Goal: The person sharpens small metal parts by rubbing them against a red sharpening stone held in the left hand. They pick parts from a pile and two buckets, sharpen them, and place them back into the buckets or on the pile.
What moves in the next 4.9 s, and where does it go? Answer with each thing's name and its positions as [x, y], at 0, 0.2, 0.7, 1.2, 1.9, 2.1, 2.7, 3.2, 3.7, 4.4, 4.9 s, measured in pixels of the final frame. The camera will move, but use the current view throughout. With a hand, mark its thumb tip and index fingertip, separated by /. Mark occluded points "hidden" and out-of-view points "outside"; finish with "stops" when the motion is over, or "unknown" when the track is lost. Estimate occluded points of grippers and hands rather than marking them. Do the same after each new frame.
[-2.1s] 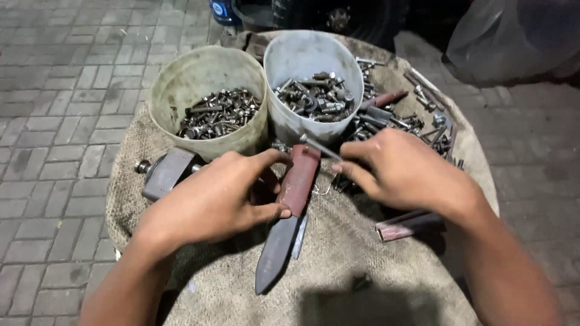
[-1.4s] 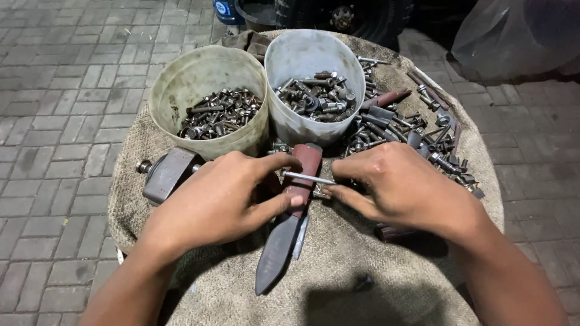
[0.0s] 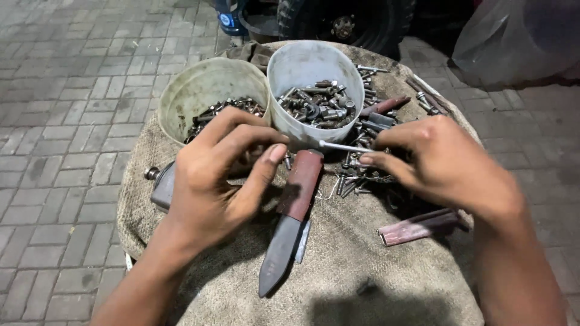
long thin silver bolt: [346, 148] [364, 142] [340, 162] [256, 117] hidden hidden hidden hidden hidden hidden hidden
steel socket-head bolt: hidden hidden hidden hidden hidden hidden hidden hidden hidden [335, 95] [330, 135]
left hand: [281, 153]/[279, 137] [292, 158]/[285, 159] [317, 181]/[313, 163] [230, 135]/[227, 134] [214, 199]/[244, 176] [211, 201]/[244, 179] [232, 198]/[247, 176] [235, 147]/[229, 125] [237, 149]/[231, 126] [291, 129]/[292, 62] [327, 166]/[329, 159]
right hand: [365, 162]/[367, 147] [383, 147]/[385, 128] [358, 162]/[353, 152] [349, 150]/[346, 108] [326, 174]/[314, 143] [328, 173]/[319, 147] [356, 136]/[351, 134] [330, 83]/[327, 80] [320, 97]/[350, 96] [358, 84]/[358, 91] [342, 145]/[328, 104]

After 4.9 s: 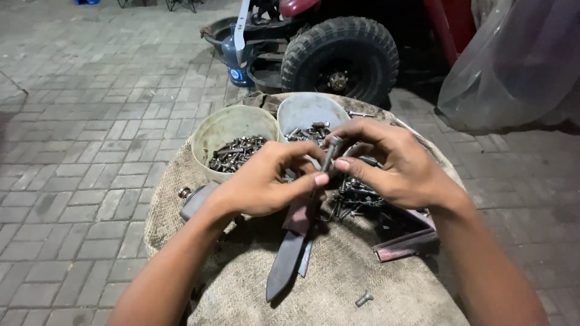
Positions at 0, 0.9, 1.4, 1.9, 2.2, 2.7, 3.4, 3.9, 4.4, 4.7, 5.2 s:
steel socket-head bolt: [329, 158] [309, 146] [308, 154] [340, 135] [329, 183] [315, 211] [300, 214] [300, 215] [308, 206] [312, 203] [307, 213]
left hand: [328, 180]/[328, 176] [321, 155]/[315, 164] [312, 150]/[304, 165] [301, 198]/[309, 171] [296, 209]/[317, 187] [303, 210]/[305, 197] [305, 219]/[300, 203] [301, 219]/[293, 207] [303, 223]/[288, 213] [303, 221]/[298, 210] [308, 224]/[299, 209]
right hand: [338, 166]/[328, 137] [314, 184]/[319, 174] [325, 172]/[325, 158] [357, 161]/[352, 145] [351, 199]/[341, 194] [326, 221]/[326, 211] [308, 227]/[320, 224] [309, 227]/[320, 225] [316, 216]/[326, 220] [316, 212]/[335, 221] [319, 222]/[340, 229]

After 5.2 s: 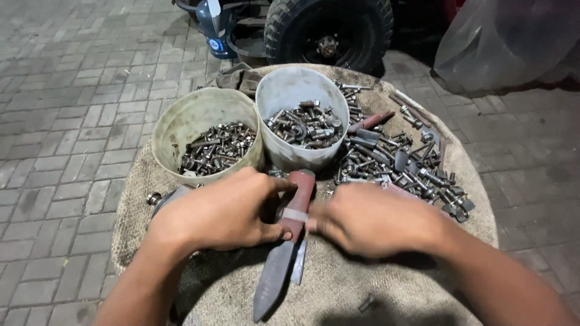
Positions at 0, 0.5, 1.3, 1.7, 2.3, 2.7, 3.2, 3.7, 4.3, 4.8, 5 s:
steel socket-head bolt: [297, 216] [297, 227] [303, 199] [298, 219] [303, 204] [304, 202] [306, 191] [306, 193] [300, 212] [298, 210] [306, 191]
left hand: [298, 233]/[288, 214] [295, 239]/[288, 198] [298, 237]/[297, 203] [307, 187]/[287, 216] [282, 202]/[295, 201] [276, 209]/[293, 180] [283, 219]/[289, 167] [286, 221]/[288, 190] [287, 224]/[287, 171] [284, 226]/[287, 168] [282, 231]/[295, 168]
right hand: [312, 226]/[336, 231] [311, 240]/[331, 244] [313, 213]/[329, 218] [309, 230]/[326, 232] [312, 219]/[328, 222] [308, 224]/[318, 219] [315, 201]/[329, 207] [316, 206]/[327, 213] [318, 229]/[338, 232] [313, 225]/[337, 238] [315, 203]/[336, 220]

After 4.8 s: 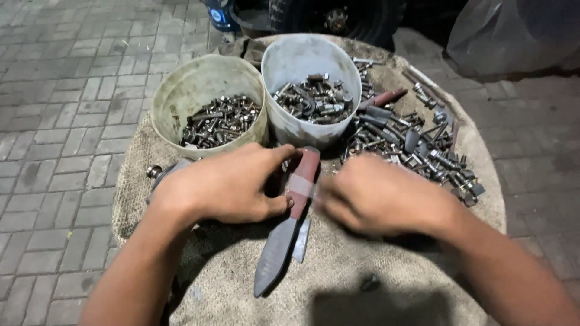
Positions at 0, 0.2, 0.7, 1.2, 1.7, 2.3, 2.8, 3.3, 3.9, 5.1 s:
steel socket-head bolt: [304, 187] [312, 168] [310, 169] [308, 175] [302, 178] [304, 184] [307, 177] [304, 181] [319, 155] [318, 161]
left hand: [290, 203]/[293, 144] [287, 208]/[301, 144] [288, 214]/[303, 145] [260, 189]/[252, 188] [288, 211]/[263, 212] [296, 209]/[261, 221] [302, 215]/[270, 222] [305, 214]/[269, 222] [303, 217]/[269, 221] [287, 183]/[276, 183]
right hand: [319, 203]/[342, 217] [321, 180]/[342, 199] [327, 179]/[334, 187] [319, 196]/[330, 191] [325, 202]/[335, 207] [323, 199]/[324, 205] [327, 199]/[339, 201] [324, 197]/[328, 200] [336, 177]/[345, 177] [334, 177]/[328, 177]

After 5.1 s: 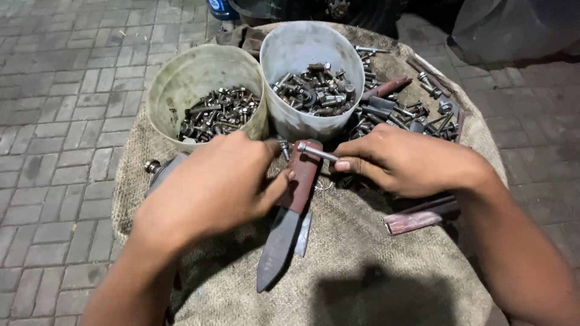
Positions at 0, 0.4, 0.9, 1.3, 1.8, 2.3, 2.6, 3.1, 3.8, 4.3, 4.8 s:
steel socket-head bolt: [320, 153] [318, 153] [322, 147] [317, 168] [315, 181] [313, 186] [309, 195] [314, 189] [313, 194] [315, 202] [317, 169]
left hand: [288, 176]/[277, 176] [303, 162]/[298, 148] [310, 151]/[300, 146] [312, 187]/[302, 161] [300, 197]/[310, 143] [310, 198]/[308, 153] [304, 212]/[309, 134] [297, 203]/[308, 136] [295, 206]/[306, 140] [293, 200]/[307, 138] [305, 194]/[309, 134]
right hand: [336, 170]/[330, 170] [336, 167]/[322, 160] [336, 163]/[325, 152] [324, 180]/[318, 168] [324, 197]/[336, 206] [322, 201]/[345, 210] [314, 211]/[345, 218] [319, 205]/[344, 212] [311, 216]/[334, 216] [314, 224]/[346, 219] [322, 185]/[317, 175]

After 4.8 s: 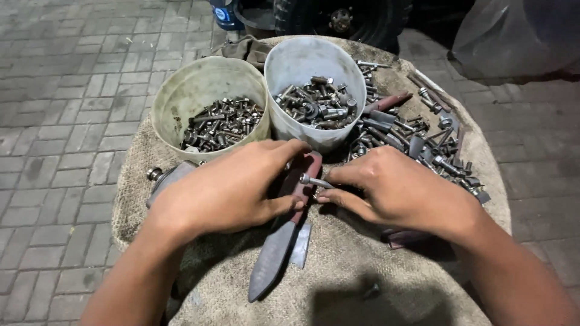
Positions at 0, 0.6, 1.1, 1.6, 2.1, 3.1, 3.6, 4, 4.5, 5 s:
steel socket-head bolt: [318, 183] [322, 188] [322, 189] [341, 163] [313, 158] [319, 170] [318, 164] [323, 157] stops
left hand: [305, 207]/[311, 147] [316, 199]/[320, 178] [320, 201]/[320, 180] [312, 185]/[301, 186] [298, 209]/[307, 154] [302, 204]/[290, 186] [298, 209]/[283, 189] [293, 207]/[279, 187] [291, 208]/[285, 182] [296, 210]/[291, 179]
right hand: [323, 199]/[318, 189] [323, 196]/[321, 190] [325, 195]/[320, 189] [329, 176]/[334, 158] [301, 179]/[299, 162] [301, 190]/[304, 189] [301, 181]/[298, 184] [302, 173]/[298, 168] [301, 174]/[305, 180] [301, 166]/[317, 177]

